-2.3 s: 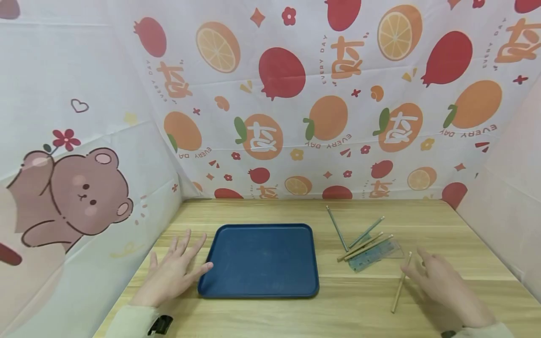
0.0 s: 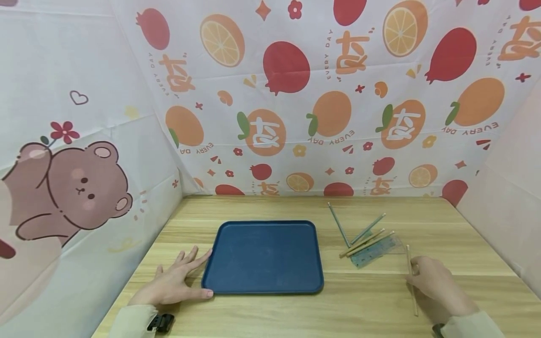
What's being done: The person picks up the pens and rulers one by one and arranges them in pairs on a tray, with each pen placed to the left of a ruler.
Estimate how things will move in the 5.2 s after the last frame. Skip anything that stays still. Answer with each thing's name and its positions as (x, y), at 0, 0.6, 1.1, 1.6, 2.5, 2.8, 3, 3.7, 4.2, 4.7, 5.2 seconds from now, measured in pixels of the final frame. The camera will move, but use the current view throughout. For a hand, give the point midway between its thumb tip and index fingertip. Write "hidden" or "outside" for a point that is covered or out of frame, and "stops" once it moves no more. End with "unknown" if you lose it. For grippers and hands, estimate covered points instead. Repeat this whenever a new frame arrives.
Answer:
yellow pencil: (412, 279) (413, 276) (406, 267) (391, 258) (359, 250) (348, 248) (341, 247) (310, 249) (289, 251) (274, 251) (258, 252)
right hand: (396, 273) (396, 267) (390, 255) (375, 248) (343, 239) (334, 238) (326, 237) (295, 238) (272, 240) (257, 240) (241, 242)

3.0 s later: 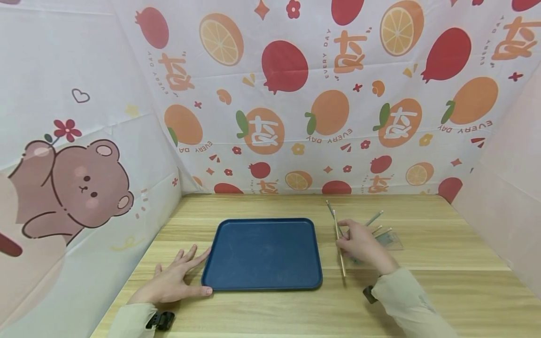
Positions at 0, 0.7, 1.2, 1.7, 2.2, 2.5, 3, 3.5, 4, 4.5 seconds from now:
yellow pencil: (339, 244) (309, 246) (288, 248) (274, 248) (258, 250) (249, 251) (240, 253) (234, 253) (228, 255) (225, 256)
right hand: (325, 234) (294, 236) (272, 237) (257, 238) (240, 240) (233, 241) (223, 243) (217, 248) (213, 253) (211, 256)

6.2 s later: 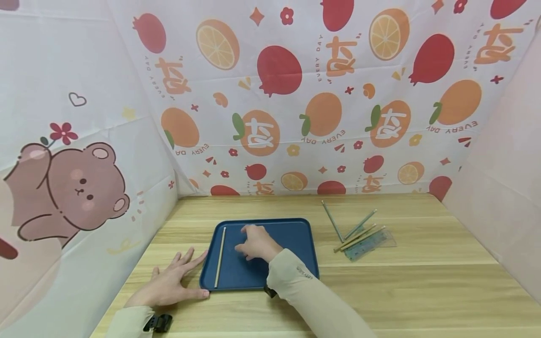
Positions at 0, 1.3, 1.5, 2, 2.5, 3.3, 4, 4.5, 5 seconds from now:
right hand: (223, 241) (260, 230) (266, 229) (278, 230) (291, 230) (313, 235) (336, 236) (353, 236) (364, 237)

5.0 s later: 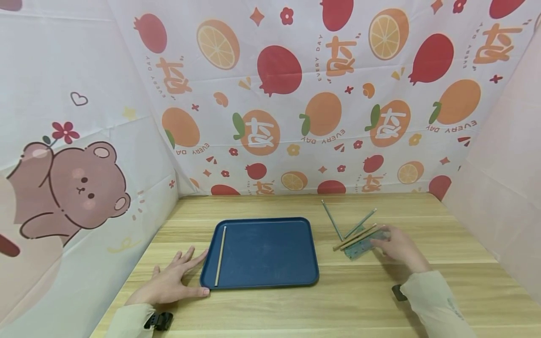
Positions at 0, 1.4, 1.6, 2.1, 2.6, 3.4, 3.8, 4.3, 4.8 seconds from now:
right hand: (364, 236) (365, 240) (365, 237) (366, 236) (367, 236) (371, 236) (373, 234) (375, 232) (373, 228)

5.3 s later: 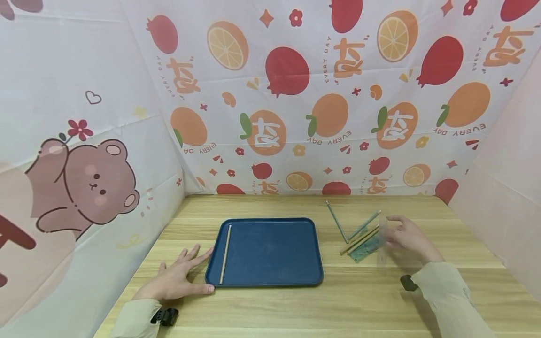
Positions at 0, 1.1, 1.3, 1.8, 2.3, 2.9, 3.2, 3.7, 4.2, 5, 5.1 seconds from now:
clear plastic ruler: (382, 241) (359, 234) (353, 233) (341, 233) (327, 234) (310, 236) (302, 237) (291, 240) (277, 242) (257, 246) (255, 246)
right hand: (373, 225) (348, 219) (342, 218) (328, 217) (317, 216) (300, 218) (292, 220) (280, 222) (266, 226) (244, 230) (242, 230)

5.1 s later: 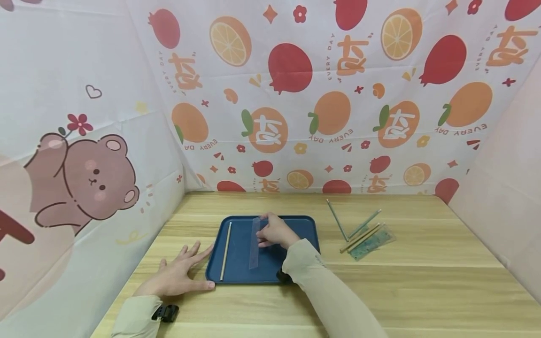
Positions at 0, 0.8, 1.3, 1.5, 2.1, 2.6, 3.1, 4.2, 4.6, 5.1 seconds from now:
clear plastic ruler: (255, 243) (241, 249) (236, 250) (234, 251) (231, 252) stops
right hand: (243, 228) (229, 232) (224, 234) (223, 235) (220, 235) (221, 236) (223, 237) (239, 230) (246, 227) (256, 222)

